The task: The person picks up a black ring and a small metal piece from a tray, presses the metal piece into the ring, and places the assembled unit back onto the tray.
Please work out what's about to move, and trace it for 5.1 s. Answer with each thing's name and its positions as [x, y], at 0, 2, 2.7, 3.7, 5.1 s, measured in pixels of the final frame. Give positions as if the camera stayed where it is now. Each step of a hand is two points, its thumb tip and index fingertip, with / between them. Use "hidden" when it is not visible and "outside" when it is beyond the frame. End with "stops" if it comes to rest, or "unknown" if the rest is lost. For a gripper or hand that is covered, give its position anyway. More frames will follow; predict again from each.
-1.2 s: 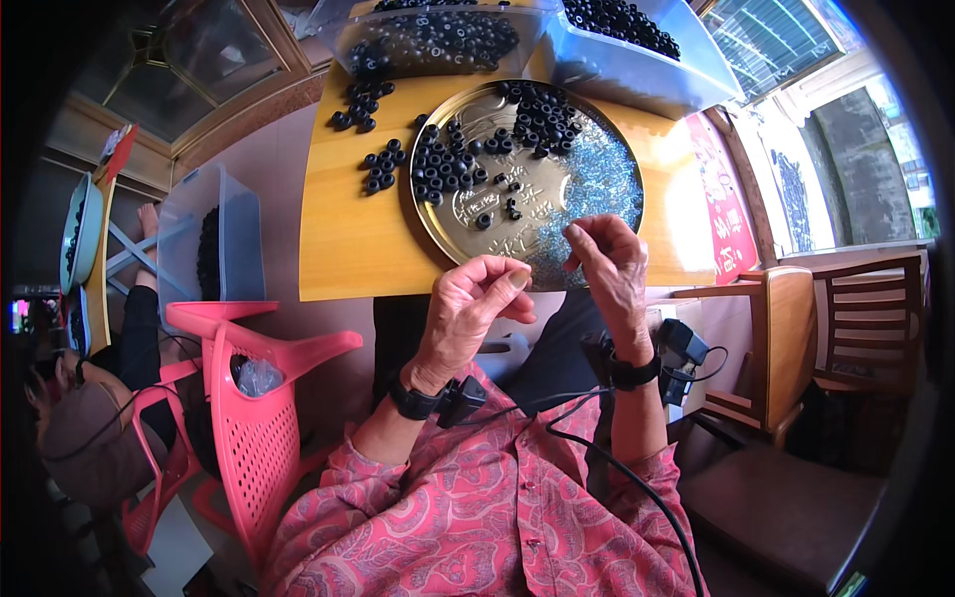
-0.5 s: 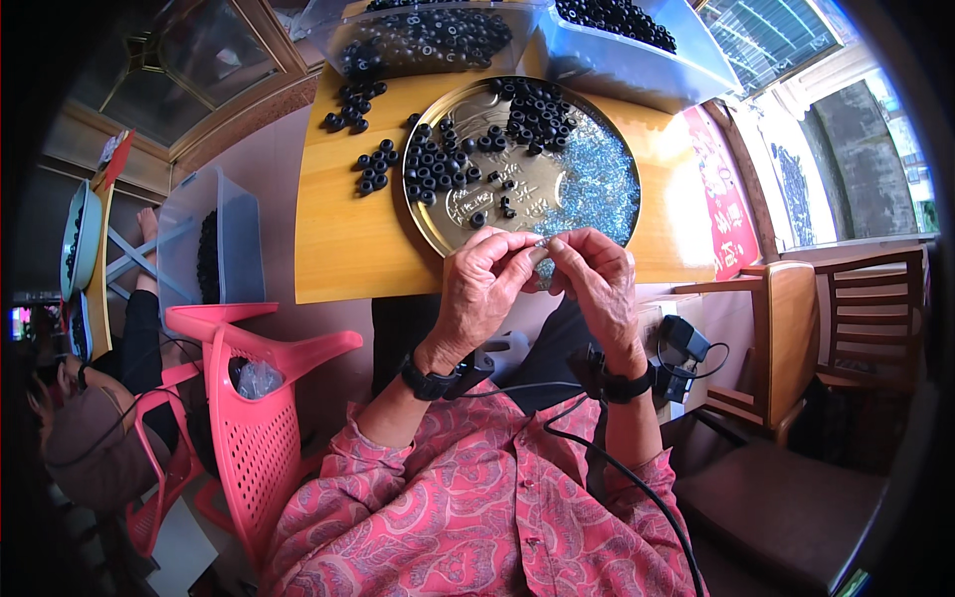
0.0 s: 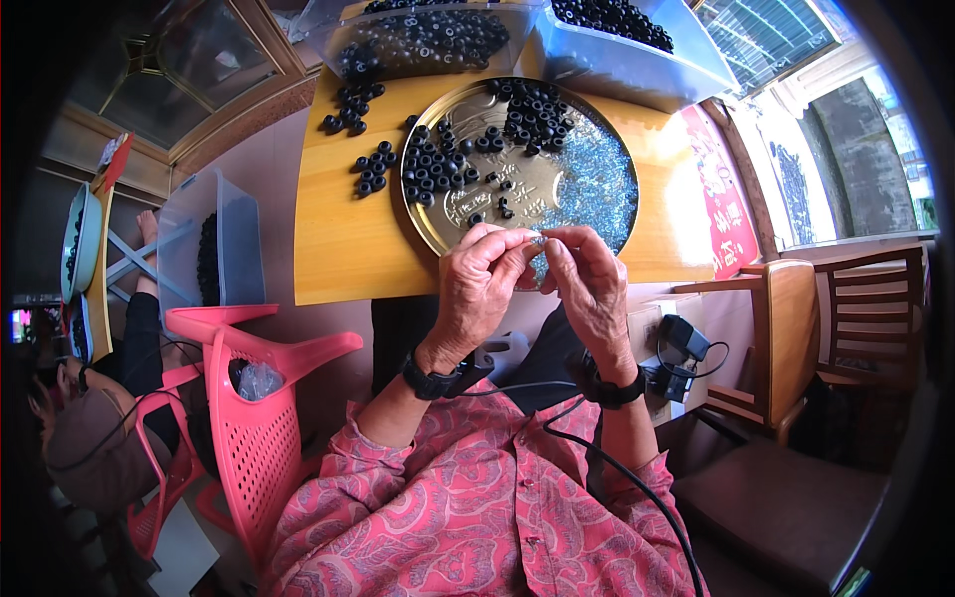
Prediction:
black plastic ring: hidden [538, 252] [532, 252] [531, 278] [494, 287]
left hand: [528, 248]/[534, 239] [535, 239]/[540, 257] [518, 243]/[539, 235] [514, 282]/[527, 260] [478, 284]/[496, 266]
right hand: [550, 247]/[550, 246] [559, 260]/[563, 248] [579, 263]/[584, 248] [548, 290]/[565, 258] [529, 270]/[527, 253]

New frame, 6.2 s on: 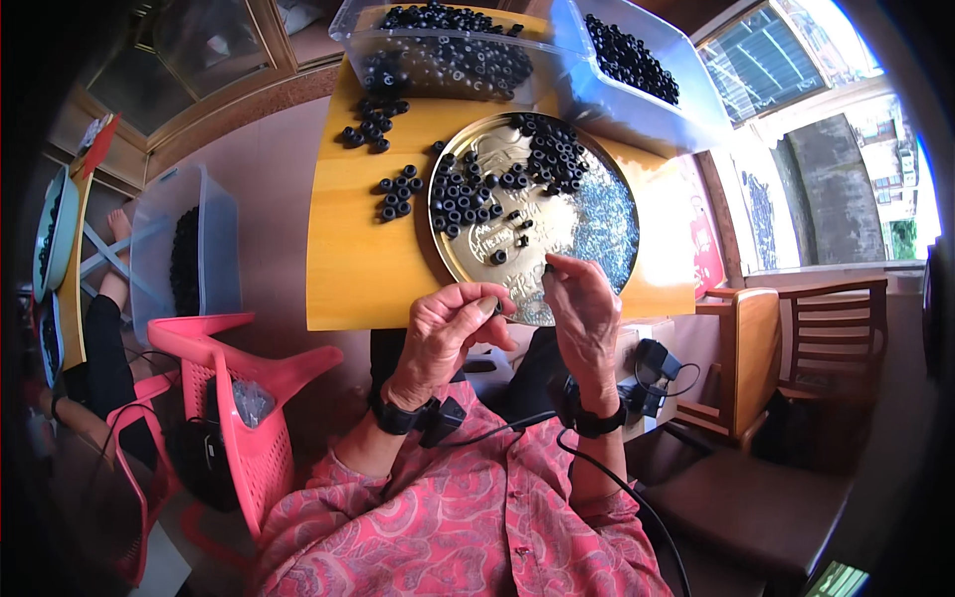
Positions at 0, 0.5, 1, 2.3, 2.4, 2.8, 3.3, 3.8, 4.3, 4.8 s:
black plastic ring: [497, 309] hidden hidden hidden hidden [547, 330] [545, 330] stops
small black plastic insert: [549, 269] [549, 310] [544, 318] [557, 326] [563, 326] [568, 327] [568, 333] [549, 354] [544, 358] [554, 352]
left hand: [485, 302]/[507, 291] [525, 322]/[541, 311] [522, 323]/[534, 313] [539, 327]/[548, 320] [540, 327]/[550, 320] [533, 324]/[549, 316] [530, 326]/[547, 314] [526, 325]/[540, 309] [531, 336]/[544, 324] [534, 336]/[546, 324]
right hand: [551, 280]/[556, 257] [552, 321]/[555, 298] [547, 329]/[547, 306] [560, 336]/[561, 318] [566, 334]/[565, 317] [572, 337]/[570, 320] [571, 341]/[572, 327] [548, 356]/[558, 346] stops

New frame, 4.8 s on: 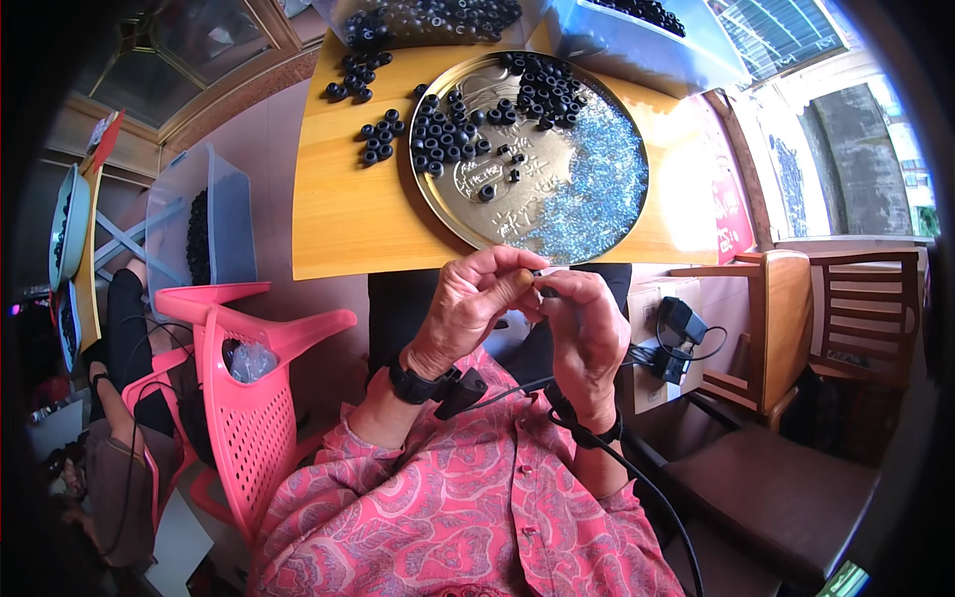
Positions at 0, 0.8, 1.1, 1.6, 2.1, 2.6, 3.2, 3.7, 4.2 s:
black plastic ring: [536, 276] [536, 277] [537, 276] [531, 277] [543, 282] [548, 283] [551, 292] [565, 298] [566, 299]
small black plastic insert: [548, 293] [565, 284] [564, 279] [553, 274] [562, 277] [570, 280] [566, 288] [578, 295] [582, 298]
left hand: [526, 276]/[541, 263] [521, 273]/[540, 262] [520, 270]/[540, 258] [514, 270]/[532, 258] [523, 274]/[543, 259] [532, 273]/[551, 262] [537, 282]/[557, 272] [552, 291]/[566, 279] [550, 288]/[568, 281]
right hand: [547, 300]/[552, 285] [569, 292]/[569, 274] [569, 289]/[570, 273] [563, 280]/[561, 268] [569, 286]/[569, 272] [573, 291]/[574, 273] [571, 298]/[571, 278] [584, 306]/[583, 285] [586, 308]/[584, 289]

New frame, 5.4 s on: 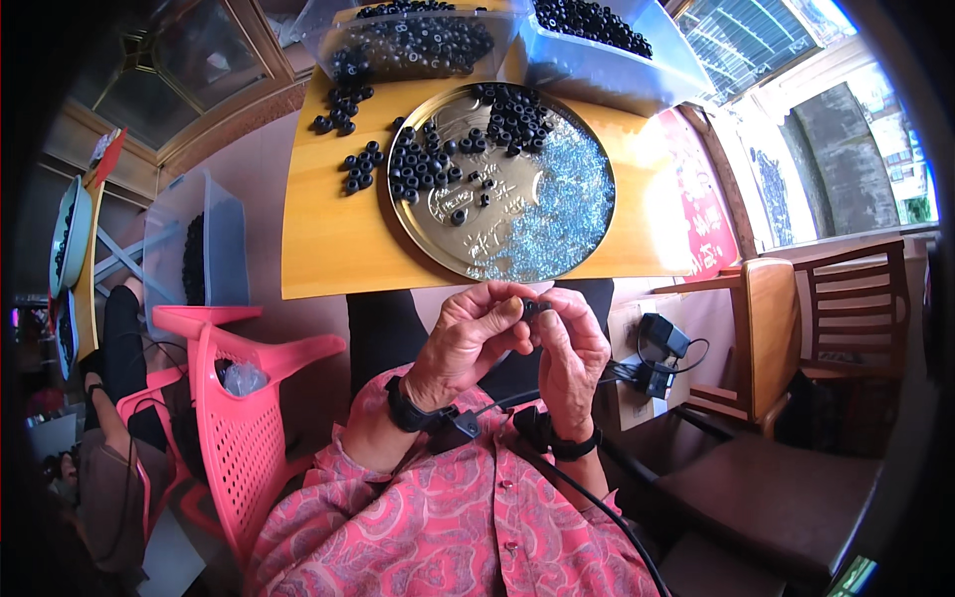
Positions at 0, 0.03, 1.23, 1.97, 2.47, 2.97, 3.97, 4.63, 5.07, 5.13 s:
black plastic ring: [528, 309] [530, 310] [523, 310] [527, 313] [523, 316] [519, 321] [502, 317] [478, 314] [482, 305] [482, 302]
small black plastic insert: [542, 307] [543, 308] [533, 310] [537, 313] [535, 317] [526, 323] hidden hidden hidden hidden
left hand: [512, 301]/[531, 292] [512, 302]/[531, 292] [506, 307]/[520, 293] [509, 310]/[521, 301] [512, 313]/[522, 300] [504, 313]/[516, 305] [495, 309]/[508, 303] [452, 301]/[491, 296] [456, 298]/[492, 287] [455, 296]/[490, 285]
right hand: [548, 317]/[547, 301] [548, 317]/[547, 301] [533, 319]/[537, 303] [535, 324]/[539, 306] [533, 328]/[540, 311] [524, 327]/[535, 314] [522, 336]/[526, 318] [512, 333]/[511, 319] stops

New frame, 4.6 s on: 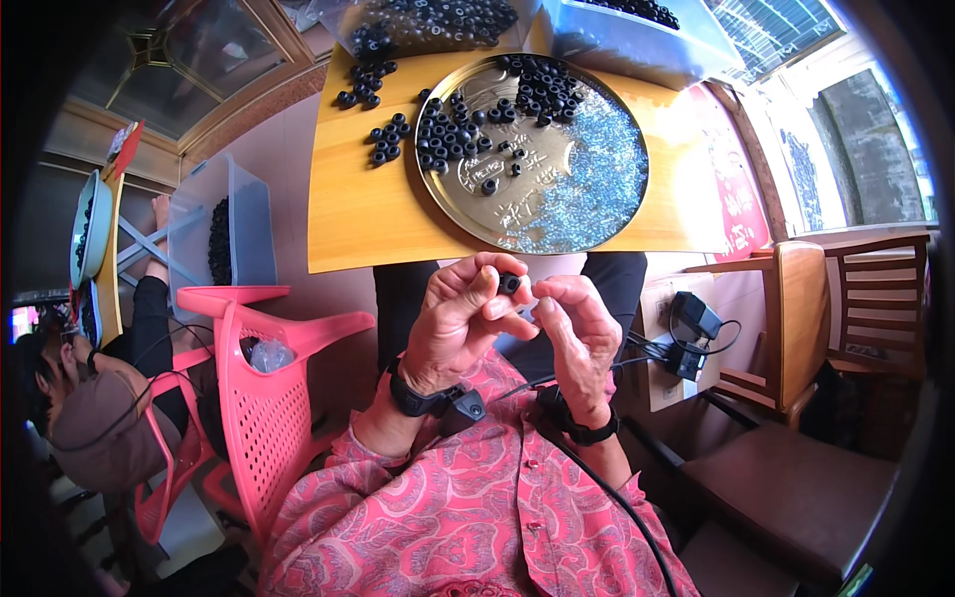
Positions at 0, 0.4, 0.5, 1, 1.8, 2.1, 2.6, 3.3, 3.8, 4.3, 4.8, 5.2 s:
left hand: [482, 270]/[522, 265] [486, 266]/[523, 256] [485, 264]/[521, 254] [486, 266]/[522, 253] [505, 282]/[531, 273] [521, 276]/[540, 259] [488, 262]/[517, 266] [474, 265]/[503, 274] [459, 270]/[482, 276] [475, 271]/[499, 280] [457, 272]/[486, 285] [423, 282]/[450, 271]
right hand: [543, 304]/[542, 290] [540, 302]/[541, 284] [539, 301]/[541, 283] [536, 301]/[535, 286] [520, 294]/[526, 247] [511, 284]/[523, 234] [507, 284]/[500, 255] [496, 281]/[493, 264] [482, 281]/[475, 264] [493, 283]/[487, 267] [477, 279]/[469, 269] [443, 286]/[435, 276]

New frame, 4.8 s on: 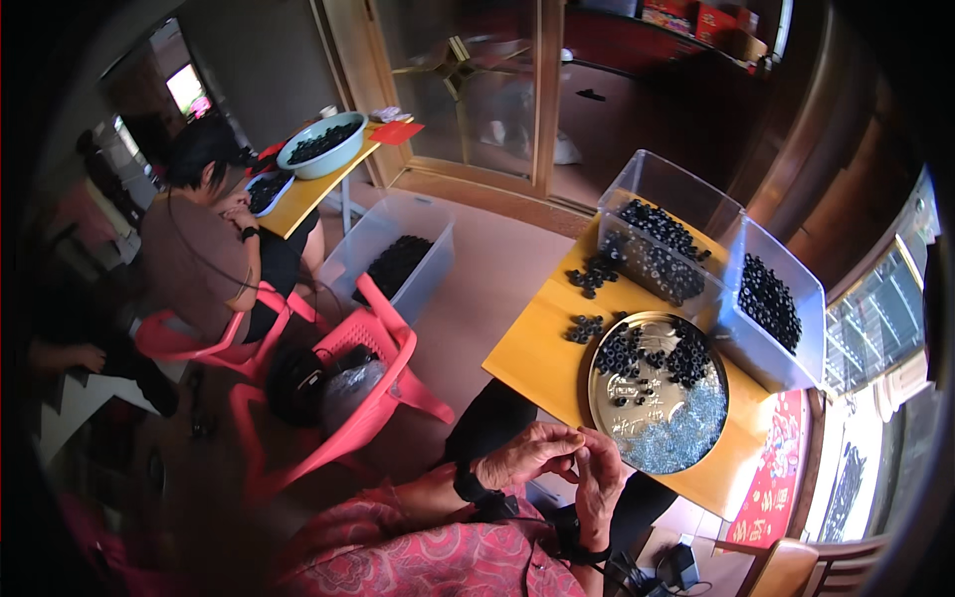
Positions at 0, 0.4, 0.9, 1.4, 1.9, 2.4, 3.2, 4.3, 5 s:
black plastic ring: hidden hidden hidden hidden hidden [545, 422] [577, 428] hidden hidden
left hand: [578, 436]/[585, 454] [556, 427]/[571, 432] [554, 433]/[573, 441] [552, 424]/[568, 441] [530, 413]/[544, 425] [535, 407]/[560, 412] [568, 412]/[588, 418] [592, 445]/[597, 445] [596, 452]/[600, 454]
right hand: [581, 447]/[581, 439] [560, 438]/[559, 429] [559, 442]/[559, 436] [561, 440]/[563, 428] [542, 430]/[544, 414] [571, 430]/[572, 411] [576, 438]/[591, 413] [592, 459]/[603, 452] [594, 467]/[604, 461]

